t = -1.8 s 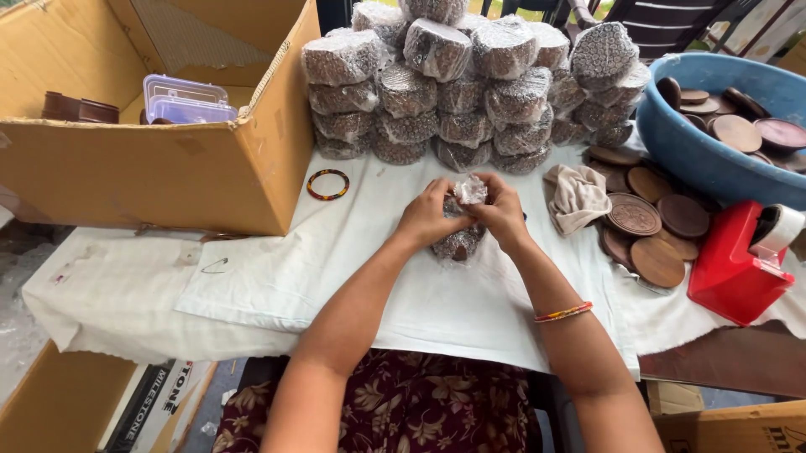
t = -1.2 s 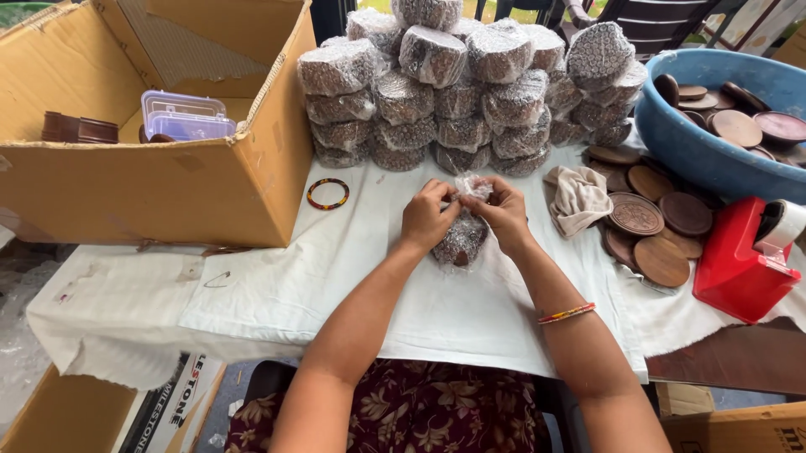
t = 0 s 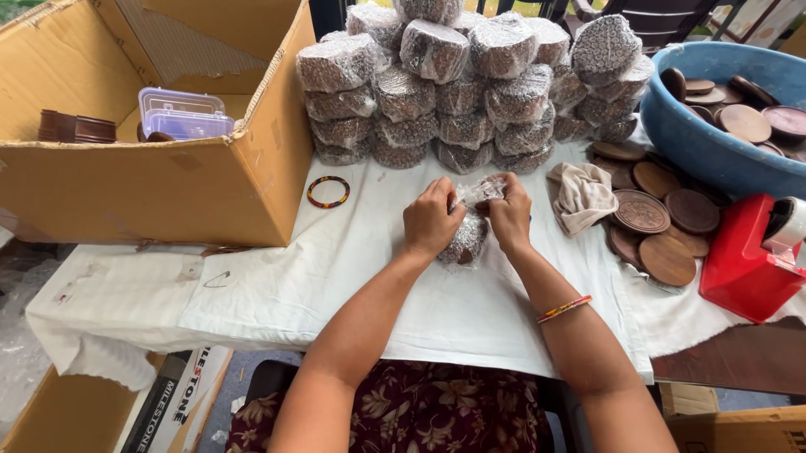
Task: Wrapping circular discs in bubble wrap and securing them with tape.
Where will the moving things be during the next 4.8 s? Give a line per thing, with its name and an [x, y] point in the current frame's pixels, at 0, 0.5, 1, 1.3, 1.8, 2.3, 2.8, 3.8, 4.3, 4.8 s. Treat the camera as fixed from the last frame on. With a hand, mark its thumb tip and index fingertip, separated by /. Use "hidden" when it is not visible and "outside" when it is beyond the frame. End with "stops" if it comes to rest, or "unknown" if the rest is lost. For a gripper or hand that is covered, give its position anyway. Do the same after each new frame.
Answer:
left hand: [456, 199]/[450, 198] [462, 194]/[450, 195] [470, 202]/[463, 193] [482, 263]/[473, 205] [481, 254]/[458, 171] [488, 252]/[469, 216] [483, 257]/[463, 202] [461, 218]/[466, 197] [465, 268]/[469, 221] [472, 263]/[473, 222]
right hand: [490, 196]/[491, 182] [498, 186]/[510, 164] [489, 188]/[490, 179] [496, 190]/[499, 175] [472, 210]/[465, 203] [488, 215]/[477, 212] [477, 225]/[473, 206] [476, 215]/[468, 209] [484, 237]/[471, 231] [507, 250]/[504, 235]

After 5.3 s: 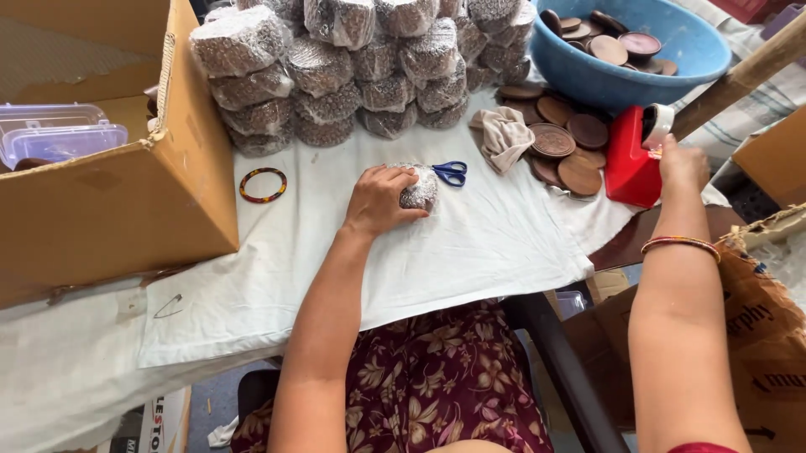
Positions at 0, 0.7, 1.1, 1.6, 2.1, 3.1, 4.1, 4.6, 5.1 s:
strip of clear tape: hidden hidden [654, 147] [652, 156] [653, 162] [439, 129] [409, 164] hidden hidden
right hand: [667, 134]/[686, 153] [663, 143]/[659, 146] [673, 150]/[676, 155] [660, 163]/[658, 165] [651, 171]/[653, 183] [441, 131]/[444, 132] [417, 157]/[415, 159] [414, 168]/[410, 169] [413, 169]/[421, 158]

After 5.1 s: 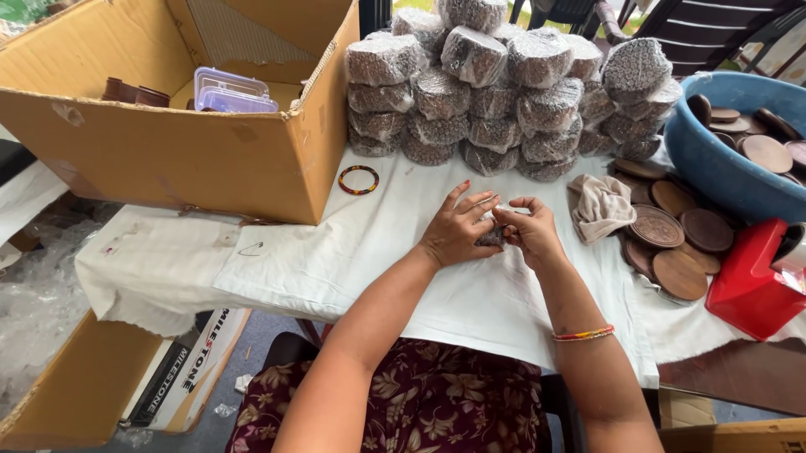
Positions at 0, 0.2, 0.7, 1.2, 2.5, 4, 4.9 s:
bubble-wrapped stack of wooden discs: [492, 229] [491, 228] [489, 227] [488, 225] [490, 224] [473, 221] [477, 224]
left hand: [500, 250]/[490, 224] [501, 248]/[491, 219] [500, 251]/[489, 215] [505, 252]/[491, 212] [496, 256]/[507, 217] [456, 183]/[453, 182] [467, 199]/[468, 189]
right hand: [501, 208]/[513, 201] [500, 209]/[512, 202] [496, 212]/[509, 213] [492, 218]/[506, 221] [513, 197]/[521, 208] [500, 207]/[503, 205] [509, 205]/[505, 219]

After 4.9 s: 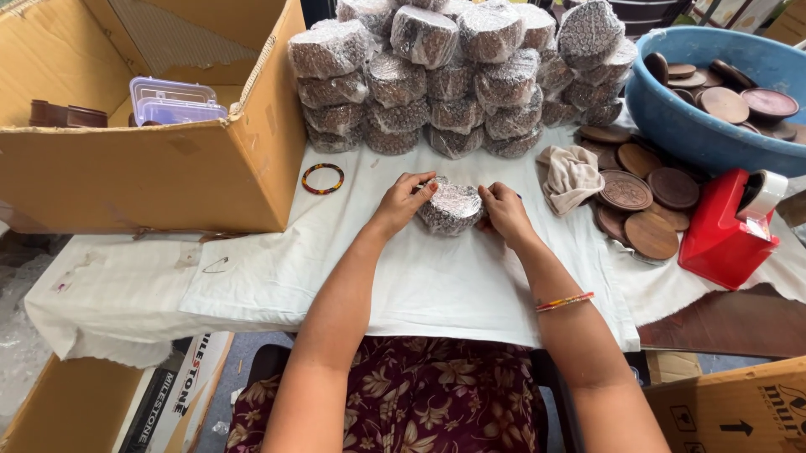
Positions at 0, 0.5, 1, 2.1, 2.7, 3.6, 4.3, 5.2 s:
bubble-wrapped stack of wooden discs: [450, 208] [446, 205] [446, 195] [443, 192] [440, 191] [441, 192] [436, 195] [446, 194]
left hand: [435, 184]/[436, 174] [421, 183]/[424, 165] [441, 215]/[424, 158] [449, 238]/[436, 157] [451, 230]/[431, 155] [446, 231]/[422, 147] [442, 231]/[423, 152] [451, 232]/[431, 154]
right hand: [478, 184]/[477, 199] [481, 193]/[479, 190] [483, 199]/[476, 193] [452, 222]/[460, 204] [446, 222]/[458, 177] [465, 189]/[462, 179] [462, 191]/[465, 174] [435, 231]/[461, 163]

